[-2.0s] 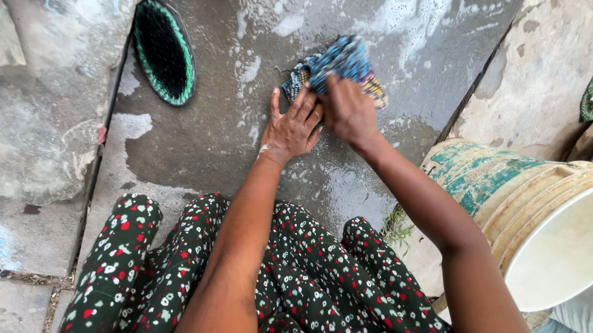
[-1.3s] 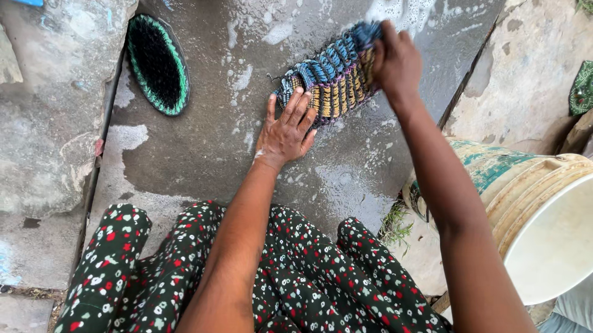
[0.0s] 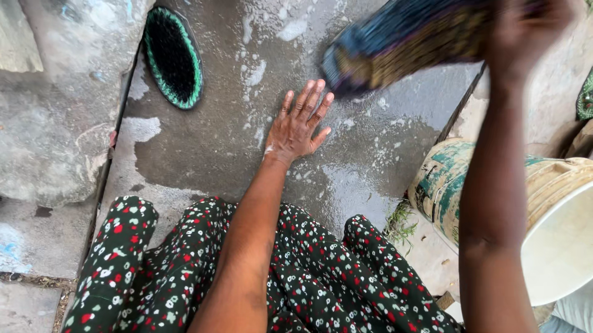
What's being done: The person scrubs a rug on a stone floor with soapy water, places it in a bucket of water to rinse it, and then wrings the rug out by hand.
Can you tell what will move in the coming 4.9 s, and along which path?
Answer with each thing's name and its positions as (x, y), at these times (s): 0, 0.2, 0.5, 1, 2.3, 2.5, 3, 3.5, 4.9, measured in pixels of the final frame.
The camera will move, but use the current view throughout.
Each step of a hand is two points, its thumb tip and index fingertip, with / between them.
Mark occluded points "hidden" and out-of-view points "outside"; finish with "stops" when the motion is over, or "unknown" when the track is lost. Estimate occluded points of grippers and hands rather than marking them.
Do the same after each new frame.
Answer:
striped woven rug: (477, 26) (509, 14) (391, 35) (351, 67) (328, 71) (340, 75) (338, 79) (340, 75) (342, 73)
left hand: (330, 129)/(330, 94) (334, 133)/(328, 93) (339, 141)/(327, 94) (334, 131)/(327, 96) (322, 134)/(312, 120) (331, 128)/(326, 94) stops

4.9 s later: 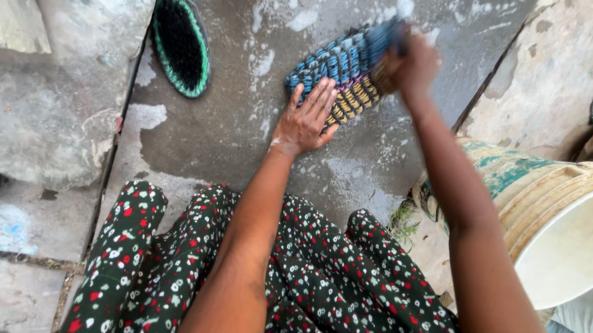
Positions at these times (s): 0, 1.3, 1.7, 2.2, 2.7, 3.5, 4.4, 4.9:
striped woven rug: (350, 72) (362, 74) (357, 76) (346, 83) (338, 97) (351, 62) (346, 83) (333, 48)
left hand: (334, 126)/(332, 90) (338, 40)/(346, 21) (353, 61)/(349, 40) (351, 72)/(341, 61) (353, 44)/(342, 50) (353, 77)/(356, 57) (354, 64)/(349, 57) (318, 8)/(310, 21)
right hand: (389, 42)/(394, 33) (328, 118)/(343, 90) (360, 80)/(375, 48) (358, 69)/(360, 54) (362, 47)/(360, 64) (360, 71)/(375, 44) (359, 65)/(352, 61) (383, 20)/(366, 39)

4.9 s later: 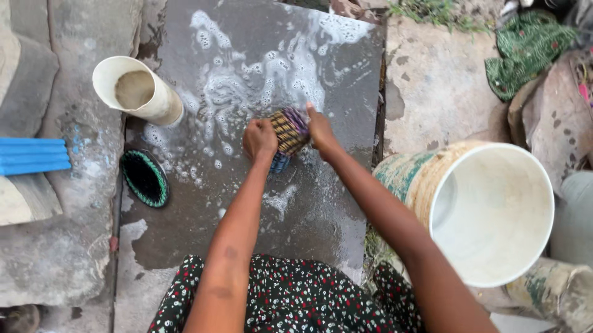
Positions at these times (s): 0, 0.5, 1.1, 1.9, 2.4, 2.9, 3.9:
striped woven rug: (288, 134) (383, 126) (471, 179) (416, 186) (439, 178) (429, 162) (360, 141)
large white bucket with worn green paint: (468, 209) (468, 209) (468, 209) (468, 209) (474, 203) (449, 181) (331, 162)
left hand: (266, 118)/(265, 126) (343, 105)/(367, 108) (428, 197)/(427, 184) (434, 190)/(454, 158) (402, 183)/(385, 169) (387, 164)/(368, 144) (346, 136)/(361, 82)
right hand: (313, 104)/(310, 116) (399, 161)/(410, 135) (514, 195)/(509, 169) (403, 169)/(407, 169) (495, 179)/(517, 167) (505, 157)/(506, 153) (386, 116)/(382, 106)

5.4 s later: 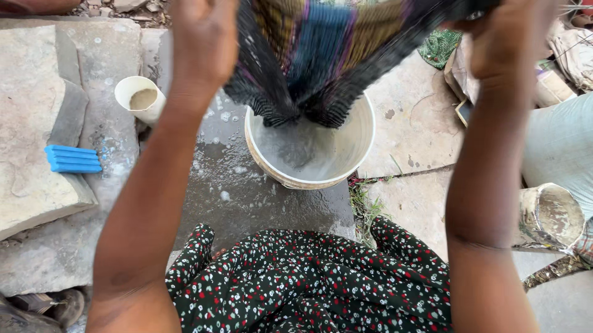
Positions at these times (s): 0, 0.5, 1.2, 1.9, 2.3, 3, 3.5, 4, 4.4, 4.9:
striped woven rug: (320, 51) (302, 136) (295, 182) (297, 172) (300, 128) (300, 132) (300, 135) (314, 173) (311, 167) (332, 111)
left hand: outside/(231, 23) (292, 124)/(279, 117) (302, 172)/(295, 173) (291, 154)/(287, 153) (275, 101)/(269, 101) unknown
right hand: outside (312, 124)/(316, 126) (284, 160)/(284, 155) (307, 157)/(309, 147) (355, 95)/(357, 95) unknown

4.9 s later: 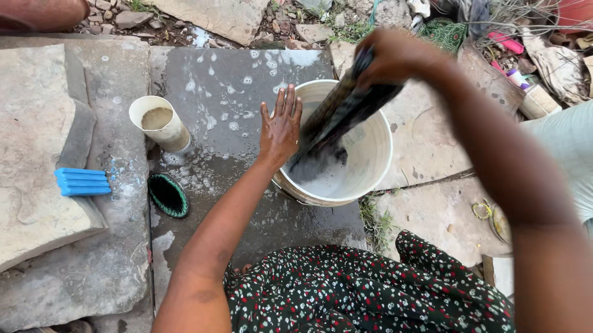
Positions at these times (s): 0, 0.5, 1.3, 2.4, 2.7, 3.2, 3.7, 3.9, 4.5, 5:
striped woven rug: (338, 111) (324, 139) (310, 166) (391, 98) (330, 157) (304, 178) (308, 181) (309, 182) (325, 156) (303, 171)
left hand: (291, 130)/(298, 96) (288, 139)/(289, 105) (292, 138)/(290, 124) (335, 143)/(316, 113) (309, 135)/(310, 112) (305, 160)/(309, 99) (303, 153)/(315, 116) (306, 140)/(316, 113) (309, 114)/(309, 104) (314, 119)/(315, 117)

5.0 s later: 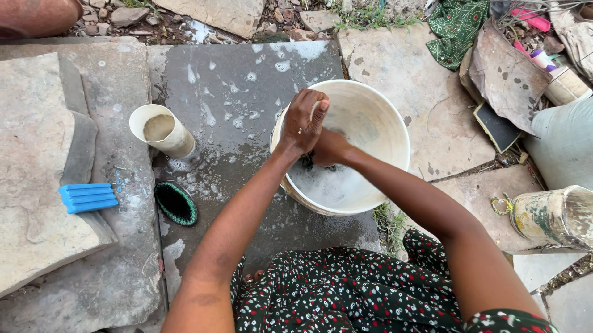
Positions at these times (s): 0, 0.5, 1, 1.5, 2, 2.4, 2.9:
striped woven rug: (313, 159) (348, 116) (340, 69) (319, 82) (332, 98) (350, 79) (330, 87)
left hand: (323, 104)/(324, 101) (302, 110)/(333, 104) (329, 138)/(337, 111) (319, 84)/(345, 84) (329, 83)/(373, 71) (325, 138)/(342, 110) (293, 107)/(309, 27)
right hand: (321, 155)/(310, 150) (406, 78)/(384, 62) outside (357, 30)/(342, 23) (325, 74)/(336, 65) (381, 16)/outside (365, 100)/(363, 68)

